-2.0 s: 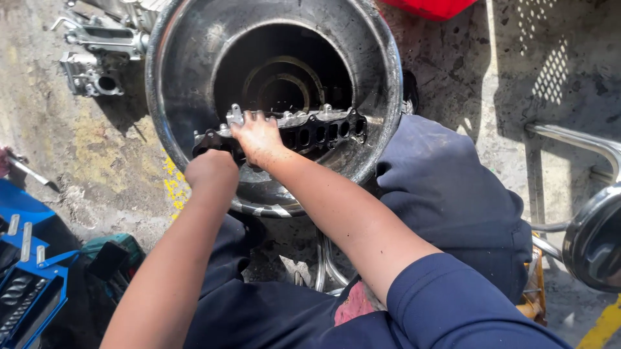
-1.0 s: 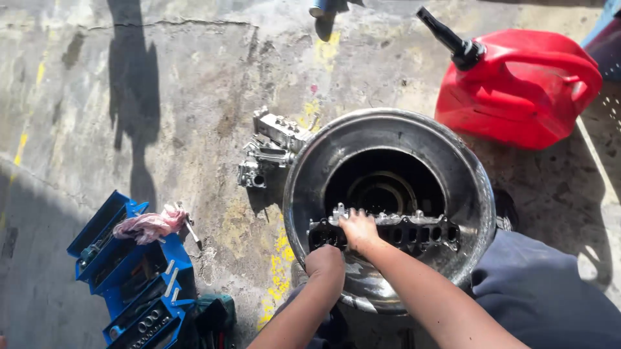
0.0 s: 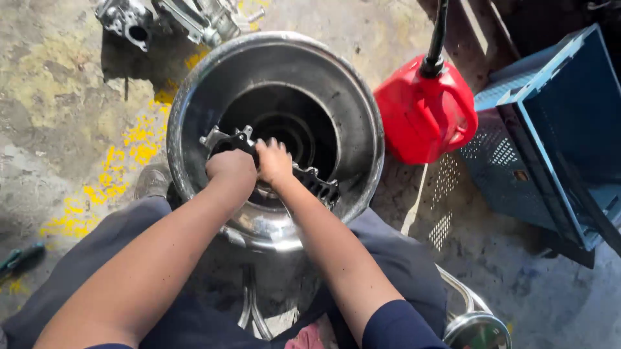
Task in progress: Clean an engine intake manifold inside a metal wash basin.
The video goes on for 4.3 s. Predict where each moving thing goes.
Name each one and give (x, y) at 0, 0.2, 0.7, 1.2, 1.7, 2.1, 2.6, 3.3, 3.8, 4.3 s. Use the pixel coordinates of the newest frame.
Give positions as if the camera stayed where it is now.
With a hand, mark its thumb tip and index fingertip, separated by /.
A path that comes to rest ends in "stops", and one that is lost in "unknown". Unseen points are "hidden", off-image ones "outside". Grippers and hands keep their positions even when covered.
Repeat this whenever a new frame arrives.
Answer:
wire brush with black handle: hidden (237, 159) (225, 191) (226, 183) (228, 176) (229, 169) hidden hidden (234, 180) (228, 166)
left hand: (237, 185)/(236, 178) (247, 177)/(242, 173) (236, 165)/(232, 172) (238, 172)/(232, 173) (233, 168)/(232, 168) (221, 160)/(220, 161) (231, 170)/(226, 173) (235, 168)/(232, 167) (238, 163)/(241, 172) (224, 172)/(220, 178)
right hand: (253, 152)/(256, 128) (257, 155)/(256, 134) (251, 176)/(254, 140) (251, 172)/(255, 136) (251, 172)/(255, 136) (250, 172)/(256, 137) (252, 176)/(256, 141) (250, 180)/(258, 145) (250, 167)/(256, 134) (252, 174)/(259, 140)

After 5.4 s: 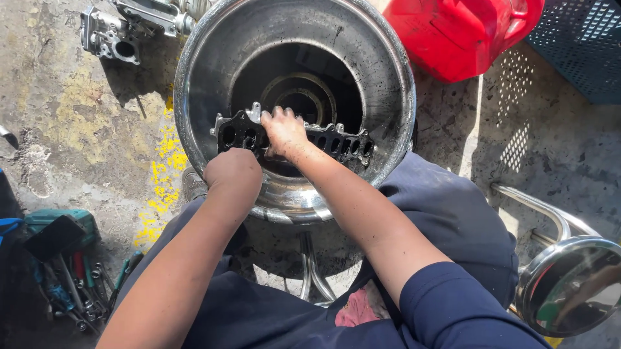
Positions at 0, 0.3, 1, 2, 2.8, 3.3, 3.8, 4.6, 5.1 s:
wire brush with black handle: (247, 149) (246, 148) hidden (256, 169) (253, 161) hidden hidden hidden hidden
left hand: (242, 170)/(241, 172) (248, 168)/(248, 172) (254, 162)/(251, 164) (254, 155)/(258, 154) (257, 154)/(259, 169) (255, 168)/(255, 167) (252, 174)/(251, 169) (250, 158)/(249, 161) (246, 162)/(247, 160)

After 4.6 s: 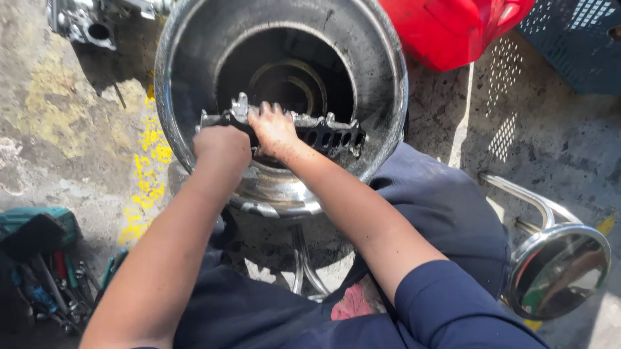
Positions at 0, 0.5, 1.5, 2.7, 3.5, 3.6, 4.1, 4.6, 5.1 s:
black and silver intake manifold: (283, 133) (284, 140) (286, 139) (281, 138) (287, 133) (287, 133) (261, 132) (241, 132) (238, 141)
wire brush with black handle: hidden hidden hidden (214, 139) (258, 101) (258, 100) (257, 121) (245, 126) (233, 118)
left hand: (237, 156)/(237, 160) (234, 160)/(235, 159) (232, 153)/(230, 156) (193, 152)/(182, 169) (221, 153)/(227, 120) (223, 150)/(225, 108) (219, 150)/(218, 114) (223, 146)/(210, 109) (212, 149)/(202, 112)
right hand: (262, 159)/(253, 120) (260, 159)/(253, 120) (263, 161)/(254, 121) (244, 166)/(256, 121) (253, 110)/(249, 107) (254, 108)/(249, 109) (264, 135)/(269, 136) (246, 131)/(259, 136) (238, 121)/(247, 121)

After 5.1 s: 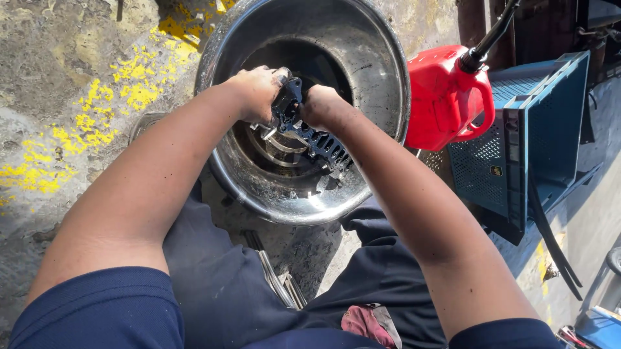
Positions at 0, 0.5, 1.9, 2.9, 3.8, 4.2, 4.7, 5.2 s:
black and silver intake manifold: (305, 128) (303, 128) (306, 127) (319, 128) (295, 124) (294, 134) (281, 130) (289, 130)
wire brush with black handle: (300, 103) (311, 106) (361, 101) (340, 98) (300, 112) (301, 116) (285, 121) (301, 137)
left hand: (274, 122)/(281, 82) (271, 128)/(283, 82) (271, 139)/(279, 92) (275, 133)/(290, 95) (266, 127)/(283, 87) (258, 135)/(278, 90) (258, 144)/(274, 99) (259, 142)/(278, 96)
right hand: (306, 109)/(308, 113) (322, 104)/(337, 117) (361, 114)/(363, 111) (336, 106)/(339, 99) (305, 112)/(317, 125) (306, 123)/(315, 130) (302, 135)/(306, 139) (312, 152)/(315, 157)

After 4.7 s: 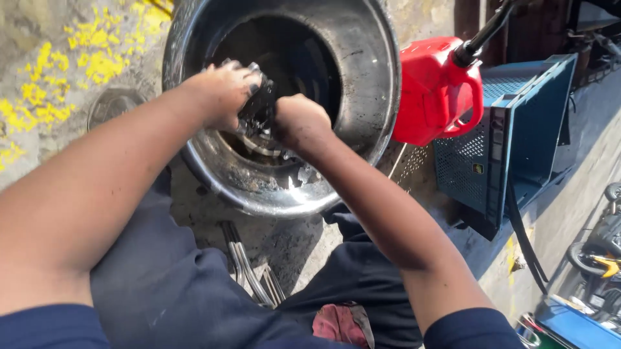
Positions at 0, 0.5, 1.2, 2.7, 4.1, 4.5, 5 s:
black and silver intake manifold: (267, 118) (276, 119) (295, 115) (298, 107) (282, 120) (280, 126) (283, 126)
wire brush with black handle: (272, 110) (288, 128) (348, 108) (350, 82) hidden (289, 91) (296, 104)
left hand: (241, 132)/(262, 84) (242, 129)/(265, 82) (249, 111)/(263, 67) (256, 106)/(268, 66) (248, 95)/(267, 58) (241, 109)/(265, 64) (240, 120)/(260, 76)
right hand: (289, 125)/(293, 130) (298, 145)/(301, 150) (351, 119)/(355, 123) (358, 92)/(358, 85) (270, 102)/(278, 98) (286, 97)/(299, 106) (299, 112)/(304, 124)

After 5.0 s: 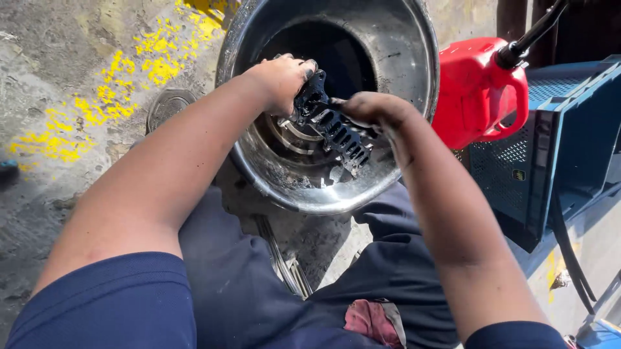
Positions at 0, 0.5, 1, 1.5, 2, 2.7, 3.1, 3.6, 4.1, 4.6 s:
black and silver intake manifold: (327, 123) (327, 125) (327, 119) (320, 117) (311, 114) (310, 104) (312, 111) (317, 110) stops
wire brush with black handle: (337, 102) (324, 107) (342, 109) (326, 104) (309, 101) (320, 99) (322, 96) (322, 118) (325, 118) (331, 110)
right hand: (339, 110)/(344, 121) (336, 111)/(338, 126) (340, 109)/(354, 131) (326, 105)/(334, 125) (318, 107)/(326, 127) (336, 104)/(340, 117) (337, 105)/(345, 111) (329, 118)/(326, 129) (332, 119)/(329, 129) (331, 122)/(335, 125)

